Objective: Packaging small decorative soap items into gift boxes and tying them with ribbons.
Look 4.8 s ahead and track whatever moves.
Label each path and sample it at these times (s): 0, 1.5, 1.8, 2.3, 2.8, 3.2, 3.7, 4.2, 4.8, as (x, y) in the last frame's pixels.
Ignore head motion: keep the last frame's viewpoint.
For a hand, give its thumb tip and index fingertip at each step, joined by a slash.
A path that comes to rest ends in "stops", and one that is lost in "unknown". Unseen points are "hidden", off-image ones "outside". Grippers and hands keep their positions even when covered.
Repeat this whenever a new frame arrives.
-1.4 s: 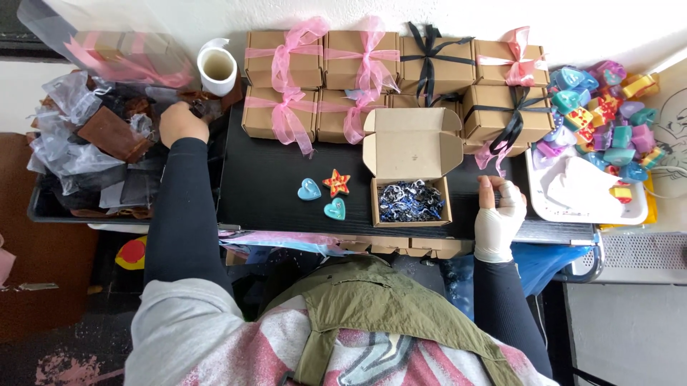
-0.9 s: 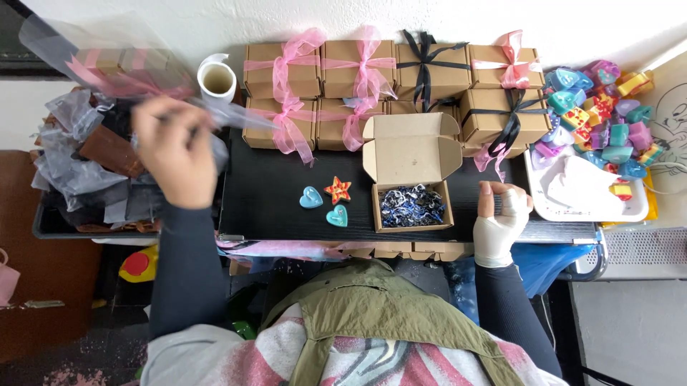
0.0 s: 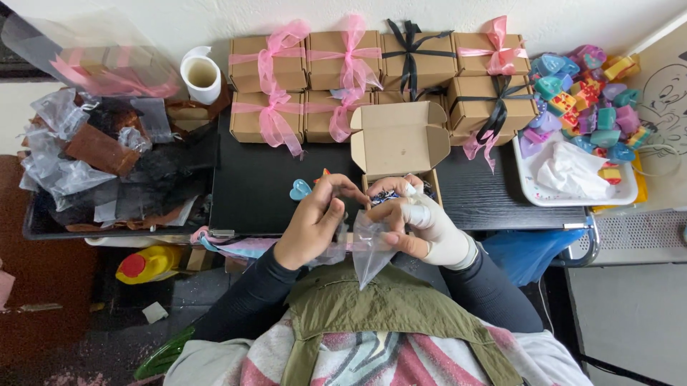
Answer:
teal heart soap: hidden (369, 229) (366, 233) (376, 237) (374, 252) (377, 259) (410, 260) (412, 236) (427, 209)
grey organza pouch: (370, 249) (351, 230) (362, 234) (378, 243) (379, 247) (381, 253) (409, 252) (410, 230) (425, 205)
left hand: (346, 202)/(352, 189) (355, 247)/(351, 222) (372, 254)/(367, 233) (382, 270)/(378, 228) (374, 224)/(363, 235) (362, 212)/(369, 225) (388, 253)/(399, 226) (417, 266)/(411, 197) (383, 239)/(386, 235)
right hand: (383, 242)/(402, 238) (367, 257)/(367, 218) (368, 275)/(374, 236) (392, 254)/(403, 243) (397, 242)/(391, 223) (401, 262)/(393, 225) (463, 250)/(466, 235) (409, 248)/(412, 213) (423, 207)/(428, 191)

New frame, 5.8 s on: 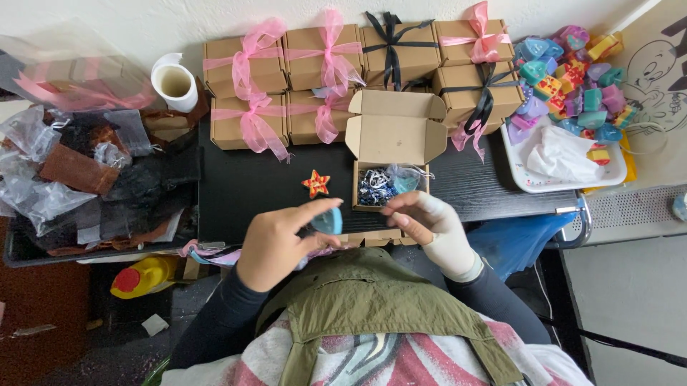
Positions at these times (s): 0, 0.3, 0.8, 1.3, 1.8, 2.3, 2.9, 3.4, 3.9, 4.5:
blue heart soap: (328, 221) (373, 227) (374, 244) (411, 238) (441, 240) (412, 264) (397, 282) (392, 271) (399, 232) (376, 223)
grey organza pouch: hidden hidden (355, 223) (373, 221) (352, 249) (372, 264) (350, 259) (372, 237) (376, 230) (375, 221)
black organza pouch: hidden (342, 234) (333, 209) (328, 213) hidden hidden hidden hidden hidden hidden
left hand: (338, 242)/(336, 200) (378, 260)/(373, 195) (348, 199)/(350, 189) (339, 220)/(347, 206) (347, 219)/(343, 214) (359, 242)/(366, 237) (356, 230)/(362, 231) (371, 281)/(388, 214) (367, 238)/(368, 212) (382, 243)/(378, 216)
right hand: (397, 221)/(392, 207) (382, 243)/(363, 207) (373, 269)/(357, 234) (406, 264)/(398, 226) (437, 266)/(424, 229) (413, 301)/(400, 261) (397, 313)/(387, 272) (390, 296)/(382, 262) (397, 270)/(393, 215) (379, 262)/(388, 221)

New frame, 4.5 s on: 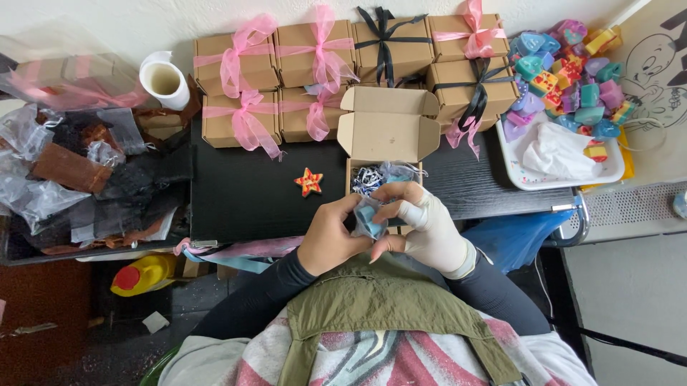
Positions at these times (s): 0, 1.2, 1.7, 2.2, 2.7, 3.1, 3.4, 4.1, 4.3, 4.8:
blue heart soap: (369, 220) (349, 236) (347, 244) (370, 201) (361, 190) (360, 190) (357, 182) stops
red and yellow star soap: (309, 181) (309, 181) (309, 181) (309, 181) (309, 181) (307, 181) (301, 179) (410, 223) (407, 239) (381, 237)
grey organza pouch: (368, 218) (354, 229) (349, 237) (369, 195) (356, 182) stops
black organza pouch: hidden hidden hidden hidden hidden hidden hidden (346, 198) (346, 199) (359, 191)
left hand: (376, 240)/(371, 213) (338, 195)/(354, 201) (325, 189)/(337, 197) (327, 194)/(328, 189) (341, 212)/(315, 196) (320, 199)/(300, 158) (316, 189)/(295, 161) (346, 189)/(359, 168) (340, 183)/(359, 175) (365, 207)/(339, 210)
right hand: (373, 259)/(381, 218) (380, 241)/(389, 231) (398, 268)/(409, 236) (378, 211)/(374, 189) (362, 182)/(361, 164) (361, 188)/(357, 158) (400, 197)/(404, 174) (412, 254)/(399, 204) (419, 266)/(393, 223) (379, 272)/(371, 221)

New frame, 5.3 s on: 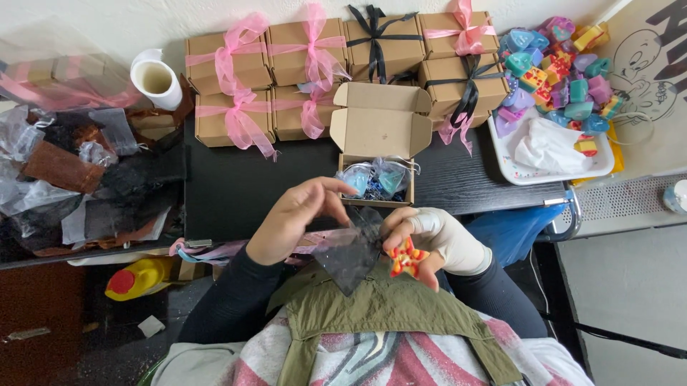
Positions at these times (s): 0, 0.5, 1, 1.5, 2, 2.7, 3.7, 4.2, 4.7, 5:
red and yellow star soap: (406, 258) (416, 258) (412, 268) (424, 211) (398, 221) (382, 226) (378, 219) (385, 248) (375, 242) (369, 231)
black organza pouch: (352, 252) (359, 263) (370, 255) (366, 229) (364, 227) (375, 233) (378, 236) (385, 255) (382, 231) (374, 222)
left hand: (317, 186)/(352, 192) (347, 210)/(358, 231) (365, 284)/(398, 259) (370, 252)/(376, 218) (369, 251)/(369, 218) (387, 257)/(391, 214) (382, 248)/(376, 201) (379, 275)/(397, 235) (372, 215)/(389, 191) (368, 205)/(378, 204)
right hand: (429, 288)/(390, 249) (451, 281)/(402, 249) (429, 307)/(390, 265) (435, 233)/(416, 193) (399, 245)/(390, 195) (391, 252)/(389, 210) (394, 231)/(405, 217) (392, 237)/(409, 218) (401, 231)/(414, 221) (395, 230)/(404, 217)

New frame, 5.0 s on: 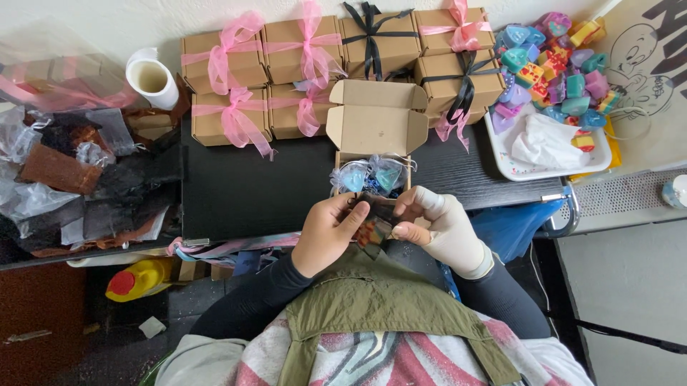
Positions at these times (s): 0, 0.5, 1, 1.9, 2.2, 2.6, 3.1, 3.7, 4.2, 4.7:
red and yellow star soap: (367, 233) (348, 228) (382, 225) (392, 190) (374, 187) (371, 194) hidden hidden hidden hidden
grey organza pouch: (351, 177) (351, 177) (351, 177) (355, 168) (354, 162) (352, 166) hidden hidden hidden hidden
black organza pouch: (372, 223) (353, 226) (388, 217) (396, 186) (376, 180) (371, 189) (388, 181) stops
left hand: (366, 206)/(376, 205) (332, 188)/(354, 183) (379, 207)/(363, 175) (346, 169)/(341, 159) (347, 165)/(339, 153) (348, 174)/(340, 163) (378, 189)/(378, 175) (381, 193)/(375, 180) (377, 189)/(374, 179) (391, 186)/(392, 172)
right hand: (394, 231)/(402, 217) (409, 249)/(425, 244) (388, 226)/(386, 208) (391, 192)/(406, 165) (367, 181)/(384, 162) (363, 189)/(374, 170) (390, 172)/(398, 165) (404, 158)/(416, 161) (397, 174)/(411, 151) (390, 209)/(410, 185)

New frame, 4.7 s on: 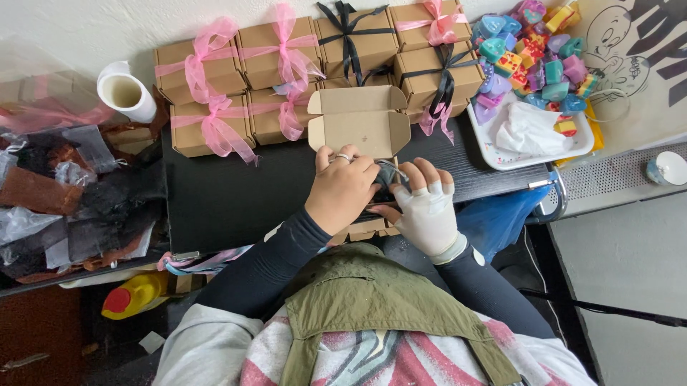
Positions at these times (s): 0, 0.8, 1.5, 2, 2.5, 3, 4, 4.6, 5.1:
red and yellow star soap: hidden (363, 190) (363, 190) (363, 190) (363, 190) (363, 190) (352, 206) (349, 208) hidden
grey organza pouch: (386, 174) (386, 174) (386, 174) (386, 174) (386, 174) (386, 174) (371, 191) (371, 200) hidden
grey organza pouch: hidden (338, 172) (338, 172) (338, 172) (338, 172) (338, 172) (324, 196) (322, 197) hidden
black organza pouch: (369, 188) (363, 188) (363, 188) (363, 188) (363, 188) (363, 188) (352, 202) (349, 206) hidden
cardboard gift box with shredded paper: (362, 182) (361, 183) (364, 183) (363, 182) (361, 180) (358, 181) (353, 202) (352, 203) (352, 208)
left hand: (375, 189)/(376, 174) (323, 196)/(314, 187) (342, 208)/(336, 204) (353, 223)/(343, 199) (332, 194)/(311, 168) (348, 207)/(340, 180) (338, 229)/(319, 184) (324, 211)/(304, 161) (327, 211)/(317, 178)
right hand: (377, 212)/(394, 186) (383, 199)/(395, 173) (379, 207)/(377, 197) (391, 209)/(403, 199) (383, 212)/(392, 185) (418, 167)/(411, 135) (398, 232)/(391, 156) (376, 255)/(391, 161) (381, 244)/(391, 172)

